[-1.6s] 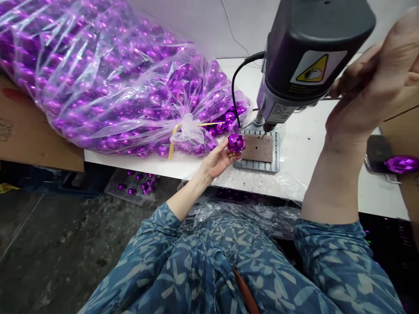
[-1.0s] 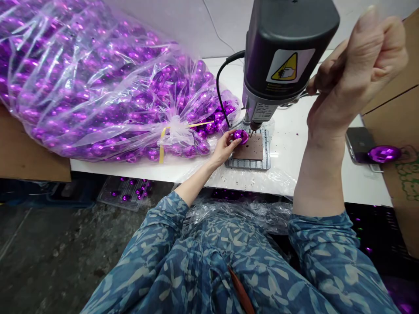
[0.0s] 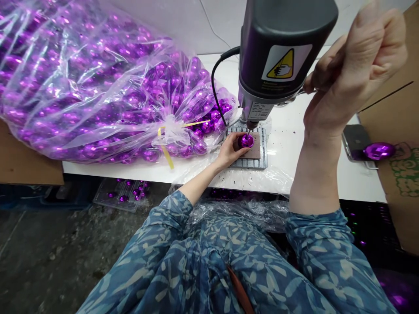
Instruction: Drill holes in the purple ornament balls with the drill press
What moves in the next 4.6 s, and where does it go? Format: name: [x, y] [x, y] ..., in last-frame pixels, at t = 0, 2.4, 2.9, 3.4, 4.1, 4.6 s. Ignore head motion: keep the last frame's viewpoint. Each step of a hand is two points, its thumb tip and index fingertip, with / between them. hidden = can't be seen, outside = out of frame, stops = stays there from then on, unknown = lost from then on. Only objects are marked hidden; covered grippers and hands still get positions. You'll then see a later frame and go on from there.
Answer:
purple ornament ball: [245, 141] [222, 194] hidden hidden hidden hidden
purple ornament ball: hidden hidden hidden [203, 121] [232, 140] [236, 136]
left hand: [251, 148]/[246, 136] [230, 195]/[226, 190] [208, 127]/[214, 121] [198, 117]/[199, 108] [229, 135]/[228, 130] [236, 132]/[234, 125]

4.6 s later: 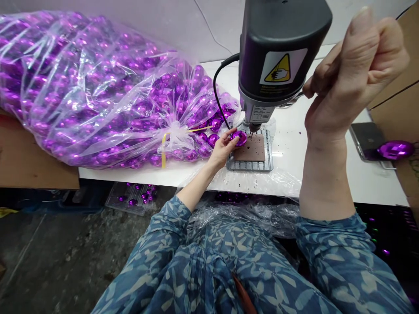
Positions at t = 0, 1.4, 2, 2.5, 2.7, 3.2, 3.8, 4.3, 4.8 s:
purple ornament ball: [239, 139] [249, 144] [250, 144] [250, 144] [250, 144] [249, 145] [235, 202] hidden hidden
purple ornament ball: [213, 140] [213, 140] [213, 140] [213, 140] [213, 140] [213, 140] [213, 140] [211, 135] [209, 130]
drill press feed lever: [303, 92] [297, 98] [296, 105] [295, 107] [294, 107] [313, 77] stops
left hand: [240, 135]/[237, 128] [253, 151]/[249, 137] [254, 151]/[249, 137] [253, 152]/[249, 137] [254, 151]/[249, 137] [254, 151]/[246, 138] [236, 214]/[243, 212] [220, 148]/[223, 143] [208, 128]/[209, 121]
right hand: [373, 13]/[336, 69] [352, 61]/[328, 102] [318, 109]/[319, 128] [309, 124]/[303, 137] [315, 112]/[311, 134] outside/[345, 47] outside/[342, 38] outside/[342, 39] outside/[348, 46]

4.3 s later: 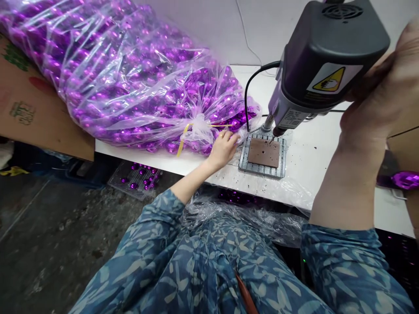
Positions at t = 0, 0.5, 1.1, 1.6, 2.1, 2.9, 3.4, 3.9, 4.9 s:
purple ornament ball: [232, 135] [233, 128] [254, 141] [263, 146] [262, 146] [264, 148] stops
drill press feed lever: [350, 96] [356, 94] [349, 97] [349, 98] [345, 98] [345, 99] [342, 106] [330, 116] [328, 119]
left hand: [235, 148]/[240, 144] [231, 127]/[232, 120] [255, 140]/[252, 136] [264, 151]/[260, 140] [262, 150]/[259, 140] [266, 155]/[262, 142] [269, 157]/[265, 144] stops
right hand: [414, 0]/[387, 66] outside/[394, 73] outside/[400, 71] outside/[399, 69] [397, 26]/[379, 78] [397, 27]/[384, 79] outside/[376, 91] [375, 108]/[352, 135] [355, 131]/[335, 141]

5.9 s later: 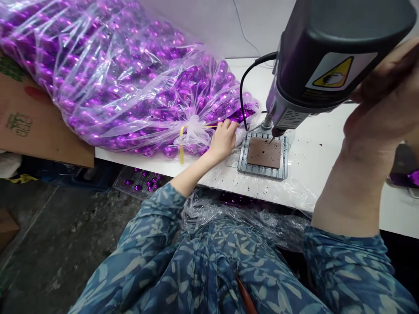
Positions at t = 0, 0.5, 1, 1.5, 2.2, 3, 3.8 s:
purple ornament ball: [231, 121] [229, 117] [248, 144] [260, 143] [263, 149] stops
drill press feed lever: [354, 96] [358, 94] [350, 103] [352, 102] [347, 105] [332, 114] [329, 117]
left hand: [230, 133]/[237, 129] [235, 121]/[231, 108] [250, 147]/[246, 135] [261, 148]/[256, 137] [265, 159]/[263, 141] stops
right hand: outside/[383, 77] outside/[411, 69] outside/[410, 66] outside/[406, 68] outside/[397, 79] [379, 117]/[364, 141] [348, 138]/[333, 148]

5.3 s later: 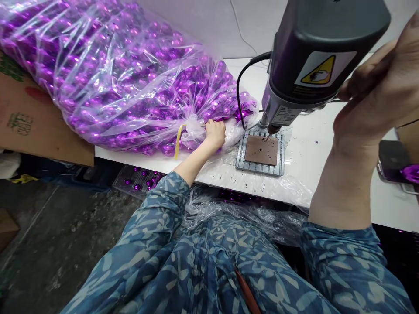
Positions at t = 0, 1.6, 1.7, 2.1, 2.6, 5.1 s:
drill press feed lever: [339, 96] [338, 98] [337, 98] [337, 99] [326, 109] [342, 91]
left hand: [234, 132]/[225, 127] [262, 148]/[259, 136] unknown
right hand: outside/[380, 79] outside/[380, 69] outside/[382, 70] outside/[390, 75] [373, 94]/[351, 126] outside/[397, 67]

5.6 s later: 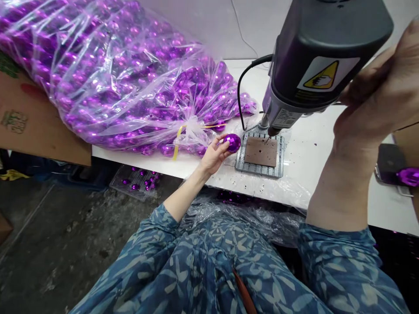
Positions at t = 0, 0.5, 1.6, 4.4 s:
purple ornament ball: [231, 143] [255, 143] [262, 148] hidden
drill press feed lever: [340, 100] [338, 104] [335, 107] hidden
left hand: [229, 141]/[226, 136] [254, 144]/[251, 137] [264, 157]/[262, 142] [228, 127]/[228, 122]
right hand: outside/[383, 77] outside/[396, 73] outside/[379, 91] unknown

